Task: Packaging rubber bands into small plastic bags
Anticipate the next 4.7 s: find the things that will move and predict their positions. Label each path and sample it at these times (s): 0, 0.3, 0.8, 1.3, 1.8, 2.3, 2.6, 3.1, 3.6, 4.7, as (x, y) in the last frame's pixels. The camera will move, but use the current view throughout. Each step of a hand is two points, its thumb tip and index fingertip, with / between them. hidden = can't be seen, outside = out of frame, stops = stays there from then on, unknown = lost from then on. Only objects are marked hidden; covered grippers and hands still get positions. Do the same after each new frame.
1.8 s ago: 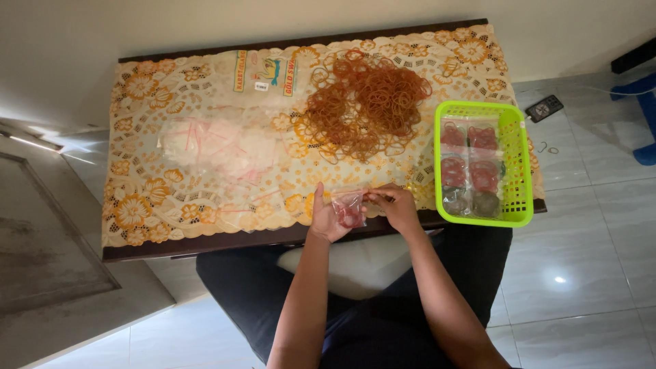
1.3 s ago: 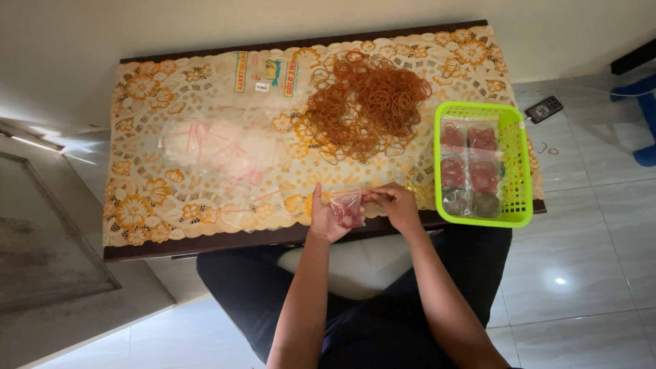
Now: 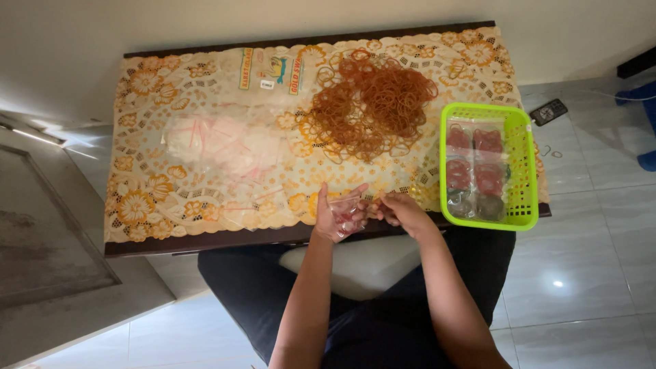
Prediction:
small bunch of red rubber bands: (375, 207) (369, 210) (389, 193) (362, 202) (355, 205) (366, 194) (367, 196) (369, 194) (368, 193) (357, 200)
left hand: (320, 184)/(366, 185) (322, 185)/(370, 187) (324, 181)/(370, 186) (336, 183)/(367, 202) (342, 182)/(363, 205) (350, 187)/(373, 202) stops
right hand: (381, 194)/(378, 207) (373, 214)/(370, 222) (389, 199)/(388, 194) (357, 202)/(360, 203) (356, 206)/(359, 205) (367, 196)/(365, 199) (366, 197)/(365, 200) (365, 195)/(363, 195) (367, 193)/(364, 195) (355, 203)/(358, 211)

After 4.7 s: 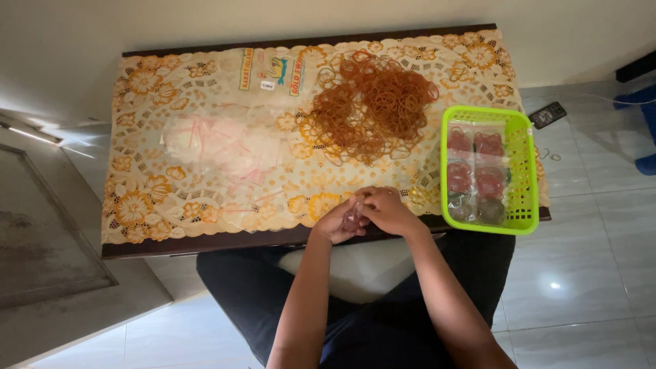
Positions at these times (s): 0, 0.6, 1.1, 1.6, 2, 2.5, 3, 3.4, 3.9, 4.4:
small clear zip bag of red rubber bands: (353, 216) (352, 213) (352, 215) (352, 216) (350, 215) (348, 217) (338, 177) stops
left hand: (356, 192)/(369, 206) (349, 187)/(367, 201) (344, 189)/(367, 202) (346, 189)/(367, 204) (344, 189)/(361, 206) (340, 193)/(343, 225) (316, 158)/(351, 154) stops
right hand: (356, 207)/(359, 215) (367, 194)/(364, 199) (359, 199)/(366, 224) (366, 197)/(371, 215) (358, 205)/(357, 214) (352, 204)/(354, 215) (359, 114)/(364, 109) (354, 81)/(360, 80) (353, 74)/(354, 76) (350, 69)/(354, 66)

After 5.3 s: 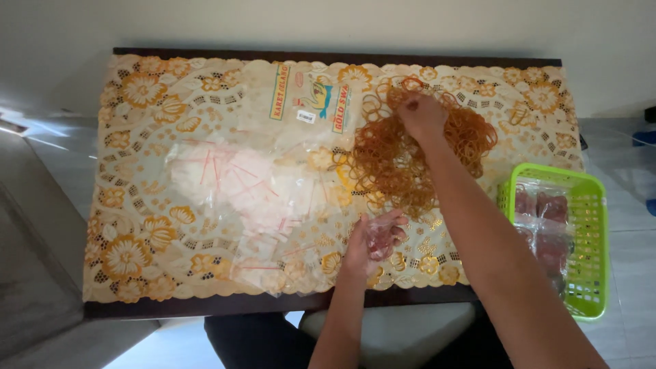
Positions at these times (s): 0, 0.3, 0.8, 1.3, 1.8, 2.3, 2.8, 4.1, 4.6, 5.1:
small clear zip bag of red rubber bands: (379, 235) (379, 237) (392, 262) (403, 288) (400, 285) (399, 286) (400, 288) (407, 293) (417, 300) (415, 292)
small bunch of red rubber bands: (406, 103) (420, 102) (420, 244) (433, 267) (428, 260) (431, 274) (430, 284) (435, 279) (438, 278) (445, 277)
left hand: (359, 215)/(400, 211) (361, 214)/(397, 209) (368, 225)/(418, 235) (388, 252)/(430, 255) (382, 251)/(427, 250) (371, 250)/(419, 244) (376, 251)/(425, 247) (411, 257)/(429, 265) (431, 275)/(437, 285) (425, 267)/(440, 288)
right hand: (399, 108)/(402, 110) (422, 102)/(424, 107) (425, 247)/(423, 250) (435, 264)/(431, 271) (445, 255)/(440, 256) (441, 266)/(436, 274) (431, 285)/(425, 288) (433, 283)/(430, 282) (433, 282)/(433, 287) (437, 281)/(438, 285)

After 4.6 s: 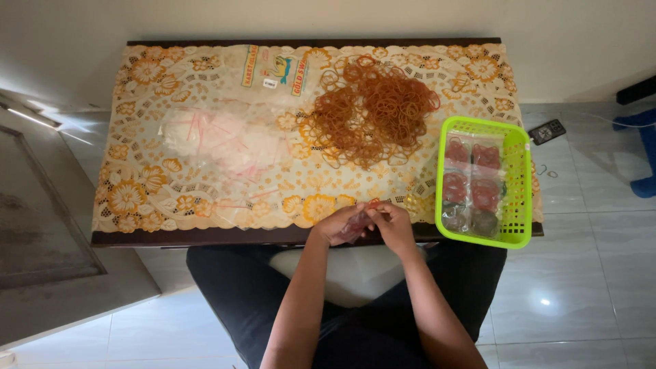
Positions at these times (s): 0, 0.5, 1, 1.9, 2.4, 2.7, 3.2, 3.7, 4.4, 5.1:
small clear zip bag of red rubber bands: (355, 223) (358, 222) (357, 220) (354, 223) (353, 220) (354, 217) (352, 217) (351, 216) (360, 219) (369, 224)
small bunch of red rubber bands: (373, 205) (378, 203) (391, 192) (361, 209) hidden hidden hidden hidden hidden hidden
left hand: (366, 201)/(373, 211) (365, 200)/(380, 218) (364, 202)/(376, 218) (361, 202)/(368, 215) (358, 200)/(371, 207) (353, 195)/(373, 203) (350, 192)/(373, 204) (349, 187)/(374, 201) (355, 200)/(374, 206) (373, 211)/(371, 210)
right hand: (369, 209)/(369, 214) (372, 207)/(374, 211) (386, 194)/(388, 201) (359, 213)/(363, 223) (363, 204)/(349, 205) (385, 187)/(365, 183) (368, 200)/(355, 196) (379, 197)/(362, 188) (375, 207)/(374, 205) (378, 207)/(379, 207)

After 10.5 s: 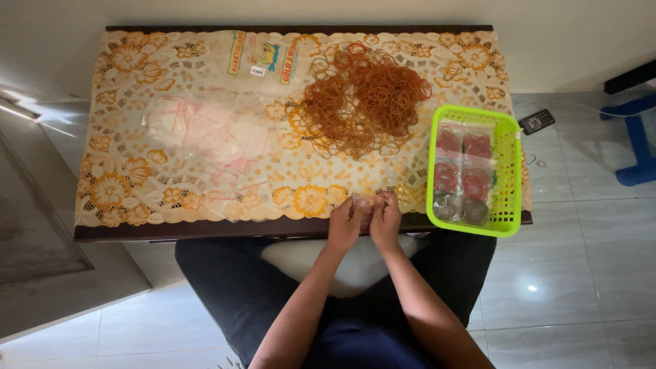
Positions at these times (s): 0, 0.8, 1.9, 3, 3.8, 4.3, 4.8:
small clear zip bag of red rubber bands: (364, 209) (363, 210) (358, 205) (459, 200) (453, 201) (454, 204) (444, 203)
left hand: (363, 202)/(361, 212) (358, 200)/(366, 197) (355, 195)/(358, 205) (449, 204)/(452, 193) (449, 205)/(446, 204) (445, 206)/(447, 197) (320, 171)/(312, 146)
right hand: (381, 196)/(378, 198) (378, 197)/(374, 199) (372, 195)/(368, 195) (460, 207)/(477, 189) (457, 204)/(462, 192) (458, 202)/(458, 197) (374, 187)/(374, 167)

